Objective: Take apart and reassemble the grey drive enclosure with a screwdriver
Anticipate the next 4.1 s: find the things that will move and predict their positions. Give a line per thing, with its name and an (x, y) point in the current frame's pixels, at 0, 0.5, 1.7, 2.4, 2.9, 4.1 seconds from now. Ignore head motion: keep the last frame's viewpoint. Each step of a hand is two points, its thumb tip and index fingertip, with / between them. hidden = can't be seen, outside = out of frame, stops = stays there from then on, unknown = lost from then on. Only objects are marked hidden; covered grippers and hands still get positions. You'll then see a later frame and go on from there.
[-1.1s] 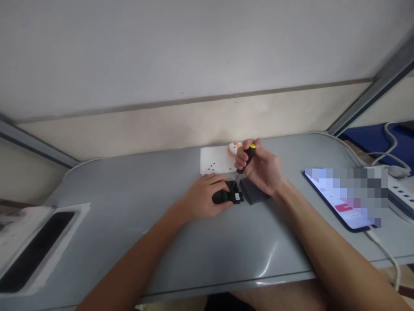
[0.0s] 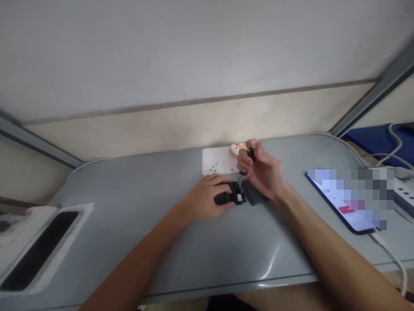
left hand: (235, 204)/(231, 198) (234, 204)/(231, 197) (235, 203)/(232, 197) (235, 203)/(231, 197) (234, 203)/(231, 197) (235, 204)/(236, 186)

